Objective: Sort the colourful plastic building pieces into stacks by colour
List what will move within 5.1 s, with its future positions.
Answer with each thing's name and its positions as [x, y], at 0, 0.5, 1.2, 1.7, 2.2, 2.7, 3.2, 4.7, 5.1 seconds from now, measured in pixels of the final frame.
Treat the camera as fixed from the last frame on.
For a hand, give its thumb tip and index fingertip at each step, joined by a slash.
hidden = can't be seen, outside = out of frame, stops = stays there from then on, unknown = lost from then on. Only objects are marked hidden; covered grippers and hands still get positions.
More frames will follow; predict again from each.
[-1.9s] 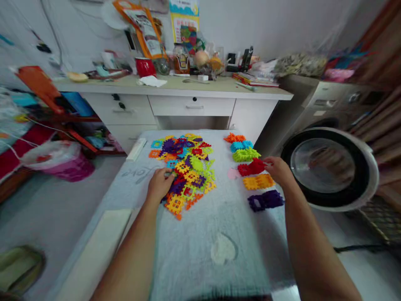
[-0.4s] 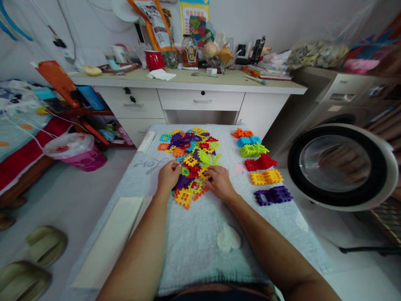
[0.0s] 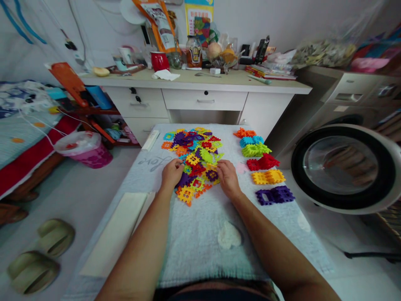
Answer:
yellow lattice square piece: [212, 166] [224, 168] [254, 174] [245, 177] [245, 177] [261, 173] [257, 178] stops
purple window square piece: [212, 176] [212, 176] [212, 176] [212, 176] [212, 176] [212, 176] [212, 176] [225, 179] [229, 182]
left hand: [182, 165]/[183, 164] [184, 167]/[183, 164] [185, 177]/[181, 168] [184, 178]/[181, 170] [183, 178]/[181, 171] [184, 178]/[181, 172] [184, 179]/[181, 173] stops
right hand: [218, 168]/[214, 168] [222, 169]/[225, 166] [252, 179]/[245, 173] [250, 180]/[239, 174] [250, 180]/[239, 175] [260, 177]/[256, 166] [256, 184]/[251, 172] [227, 179]/[225, 173] [228, 186]/[227, 178]

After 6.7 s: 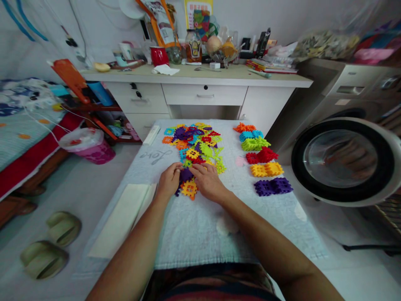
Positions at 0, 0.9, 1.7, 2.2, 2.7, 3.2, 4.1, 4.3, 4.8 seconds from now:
solid purple square piece: [186, 175] [199, 177] [196, 181] [239, 175] [264, 187] stops
purple open-frame piece: hidden hidden hidden [199, 179] [199, 179] [199, 179] [201, 175] [204, 172] [208, 172]
purple open-frame piece: [178, 191] [178, 191] [178, 191] [178, 191] [178, 191] [178, 191] [178, 191] [178, 191] [185, 181]
left hand: [179, 170]/[183, 165] [178, 171]/[183, 165] [179, 171]/[183, 165] [181, 171]/[184, 166] [182, 170]/[184, 166] [180, 169]/[182, 165] [184, 177]/[184, 174] [186, 176]/[186, 170] [194, 206]/[193, 175]
right hand: [196, 179]/[189, 170] [202, 185]/[196, 169] [194, 192]/[192, 174] [242, 183]/[234, 170] [269, 191]/[261, 179] [242, 187]/[236, 173] [205, 180]/[202, 179] [211, 175]/[208, 173] [214, 177]/[212, 170]

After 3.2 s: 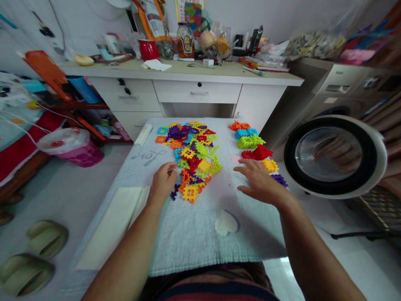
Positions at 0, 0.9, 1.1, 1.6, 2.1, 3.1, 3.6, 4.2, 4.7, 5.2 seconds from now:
purple open-frame piece: [195, 180] [197, 176] [200, 172] [205, 172] [204, 172] [204, 174] [205, 172] [278, 171] [276, 180] [276, 180]
purple open-frame piece: [175, 191] [175, 191] [175, 191] [181, 183] [180, 181] [177, 176] [178, 177] [177, 179] [178, 181] [179, 178]
left hand: [175, 170]/[177, 165] [180, 178]/[179, 175] [181, 177]/[182, 171] [191, 207]/[188, 176] [185, 191]/[188, 173] [178, 181]/[181, 169] [175, 179]/[177, 172] [179, 172]/[176, 165] [179, 172]/[177, 167] [175, 170]/[175, 166]
right hand: [240, 186]/[233, 172] [201, 180]/[199, 179] [208, 174]/[204, 173] [210, 177]/[208, 170] [209, 177]/[205, 171] [210, 178]/[204, 172] [211, 177]/[207, 173] [284, 178]/[286, 178] [284, 185]/[283, 185] [228, 181]/[225, 179]

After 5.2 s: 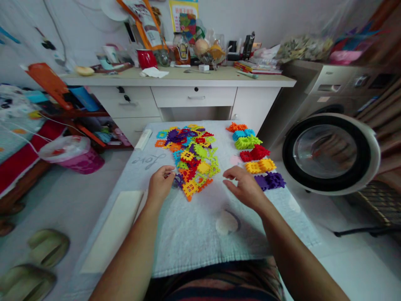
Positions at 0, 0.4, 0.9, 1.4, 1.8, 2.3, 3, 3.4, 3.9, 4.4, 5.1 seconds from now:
purple open-frame piece: [179, 180] [187, 178] [202, 175] [205, 177] [259, 167] [277, 179] stops
yellow window square piece: [190, 188] [190, 188] [190, 188] [186, 190] [188, 187] [188, 186] [187, 187] [187, 186] [204, 175] [206, 179] [248, 161]
left hand: [175, 173]/[174, 169] [183, 174]/[181, 174] [181, 175]/[180, 175] [189, 204]/[189, 184] [191, 196]/[189, 183] [190, 195]/[188, 181] [188, 199]/[188, 180] [191, 195]/[189, 183] [189, 184]/[187, 176] [187, 183]/[186, 176] [186, 183]/[187, 178]
right hand: [226, 180]/[223, 179] [191, 189]/[189, 180] [208, 176]/[203, 172] [213, 177]/[209, 177] [267, 170]/[267, 168] [286, 180]/[287, 179] [205, 191]/[200, 186] [192, 194]/[188, 185] [208, 178]/[208, 170] [203, 187]/[206, 175] [250, 166]/[240, 157]

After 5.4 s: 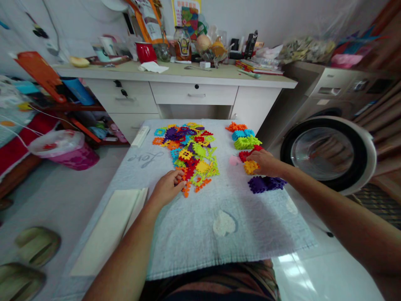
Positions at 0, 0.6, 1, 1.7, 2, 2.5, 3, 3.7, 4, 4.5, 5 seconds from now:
lime green square frame piece: [197, 180] [197, 180] [197, 180] [198, 182] [198, 183] [199, 184] [199, 187] [237, 147] [248, 137] [254, 138] [253, 140]
right hand: [252, 172]/[244, 162] [254, 170]/[246, 161] [217, 178]/[209, 172] [204, 186]/[199, 182] [201, 189]/[197, 176] [201, 190]/[196, 176] [198, 194]/[195, 181] [237, 155]/[231, 144] [250, 142]/[244, 133] [258, 141]/[251, 134] [254, 145]/[250, 136]

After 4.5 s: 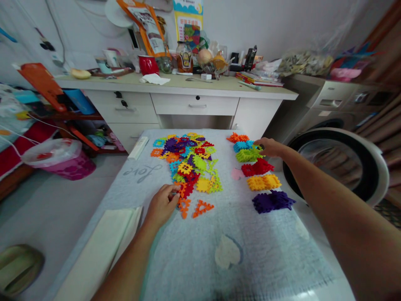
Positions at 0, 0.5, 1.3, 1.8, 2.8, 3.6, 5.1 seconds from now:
small lime green piece: [212, 164] [212, 164] [212, 164] [212, 164] [217, 161] [242, 150] [245, 154]
right hand: [261, 153]/[253, 145] [257, 157]/[252, 148] [222, 168]/[216, 163] [219, 165]/[215, 162] [221, 165]/[216, 154] [243, 154]/[236, 144] [212, 174]/[209, 168]

